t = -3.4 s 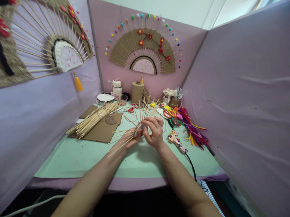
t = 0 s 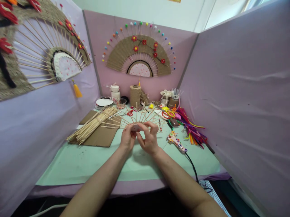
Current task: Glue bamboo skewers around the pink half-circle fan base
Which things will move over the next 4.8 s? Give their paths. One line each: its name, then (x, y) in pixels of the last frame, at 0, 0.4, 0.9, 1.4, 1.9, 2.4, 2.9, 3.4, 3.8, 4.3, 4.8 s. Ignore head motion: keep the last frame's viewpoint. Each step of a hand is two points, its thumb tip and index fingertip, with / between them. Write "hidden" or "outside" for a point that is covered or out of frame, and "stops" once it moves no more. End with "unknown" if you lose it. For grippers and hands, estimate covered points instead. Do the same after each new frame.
pink half-circle fan base with bamboo skewers: (137, 126) (137, 124) (133, 123) (125, 121) (130, 124) (127, 123) (126, 122) (130, 123) (133, 125) (139, 130) (139, 131)
strand of jute twine: hidden hidden (147, 125) (159, 119) (165, 114) (160, 119) (159, 120) (147, 133) (149, 126) (146, 126) (146, 127)
left hand: (134, 123)/(134, 125) (135, 122)/(134, 121) (132, 121)/(129, 120) (125, 118)/(122, 117) (130, 119)/(127, 119) (128, 118)/(124, 118) (126, 118)/(122, 118) (127, 118)/(126, 119) (129, 119)/(130, 120) (138, 125)/(139, 125) (138, 126)/(139, 126)
right hand: (139, 132)/(138, 123) (143, 127)/(144, 121) (148, 125)/(146, 124) (160, 118)/(162, 116) (167, 108)/(167, 107) (161, 118)/(160, 118) (160, 121)/(160, 121) (146, 137)/(147, 140) (149, 127)/(147, 127) (145, 129)/(148, 128) (146, 129)/(147, 126)

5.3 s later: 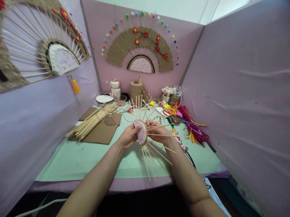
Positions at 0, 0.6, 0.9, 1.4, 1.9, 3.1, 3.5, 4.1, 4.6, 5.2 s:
pink half-circle fan base with bamboo skewers: (141, 131) (141, 132) (141, 131) (140, 130) (139, 129) (133, 123) (131, 122) (129, 121) (136, 122) (131, 120)
strand of jute twine: (147, 126) (147, 127) (147, 127) (146, 127) (145, 126) (140, 126) (139, 128) (136, 131) (143, 132) (145, 125)
left hand: (141, 126)/(142, 126) (142, 126)/(142, 127) (141, 125)/(141, 126) (141, 124)/(141, 125) (138, 123)/(139, 124) (131, 117)/(131, 118) (129, 118)/(129, 116) (126, 117)/(125, 115) (139, 123)/(140, 121) (132, 118)/(137, 116)
right hand: (145, 131)/(148, 126) (145, 130)/(147, 126) (146, 129)/(146, 126) (144, 131)/(146, 126) (144, 131)/(146, 125) (139, 130)/(140, 126) (137, 132)/(138, 130) (135, 133)/(135, 135) (137, 131)/(137, 137) (145, 123)/(144, 124)

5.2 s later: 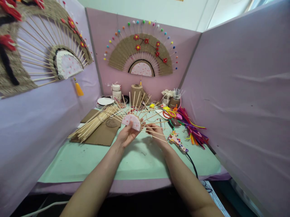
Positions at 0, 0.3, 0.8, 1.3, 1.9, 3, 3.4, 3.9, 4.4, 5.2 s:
pink half-circle fan base with bamboo skewers: (132, 122) (133, 122) (136, 122) (142, 124) (143, 122) (137, 122) (134, 122) (133, 122) (135, 124) (135, 126)
floral patterned hot glue gun: (177, 142) (177, 142) (177, 142) (177, 142) (177, 142) (177, 142) (177, 142) (175, 139) (160, 133) (148, 136)
strand of jute twine: (146, 127) (145, 128) (146, 128) (150, 127) (151, 128) (144, 126) (154, 133) stops
left hand: (133, 120)/(138, 118) (134, 120)/(140, 119) (135, 121)/(131, 117) (142, 129)/(142, 119) (142, 125)/(140, 120) (140, 123)/(141, 120) (137, 120)/(136, 120) (137, 121)/(136, 120) (140, 123)/(140, 122) (143, 130)/(143, 124)
right hand: (146, 125)/(145, 126) (142, 127)/(142, 129) (145, 126)/(145, 129) (148, 123)/(147, 125) (144, 125)/(141, 123) (144, 125)/(143, 126) (157, 130)/(157, 125) (175, 143)/(178, 140) (159, 138)/(155, 139) (145, 144)/(143, 143)

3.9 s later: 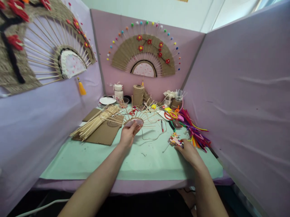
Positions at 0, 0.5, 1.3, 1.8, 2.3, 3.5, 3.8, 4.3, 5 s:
floral patterned hot glue gun: (176, 141) (160, 134) (147, 137) hidden hidden (142, 139) (141, 139) (140, 140) (136, 142)
left hand: (138, 121)/(137, 121) (141, 124)/(141, 122) (143, 130)/(144, 124) (143, 130)/(144, 124) (144, 127)/(144, 124) stops
right hand: (176, 145)/(179, 141) (160, 139)/(155, 140) (145, 145)/(143, 144) unknown

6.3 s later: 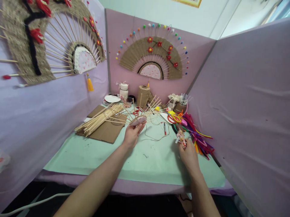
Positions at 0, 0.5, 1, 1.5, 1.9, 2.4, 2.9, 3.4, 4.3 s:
pink half-circle fan base with bamboo skewers: (139, 121) (143, 121) (136, 116) (136, 117) (132, 115) (130, 115) (132, 116) (136, 118) (127, 115)
strand of jute twine: (155, 139) (155, 139) (155, 137) (165, 137) (154, 139) (158, 138) (138, 138) (129, 149) (145, 155)
left hand: (143, 123)/(143, 118) (144, 124)/(145, 116) (137, 123)/(136, 110) (136, 123)/(137, 110) (132, 122)/(132, 109) (131, 121)/(130, 109) (133, 122)/(130, 110) (137, 122)/(134, 112) (126, 115)/(129, 114)
right hand: (179, 140)/(180, 140) (154, 137)/(160, 124) (158, 144)/(156, 140) (173, 145)/(171, 143) (160, 148)/(156, 147) (163, 151)/(159, 145) (137, 149)/(131, 148) (130, 160)/(125, 156) (159, 122)/(161, 120)

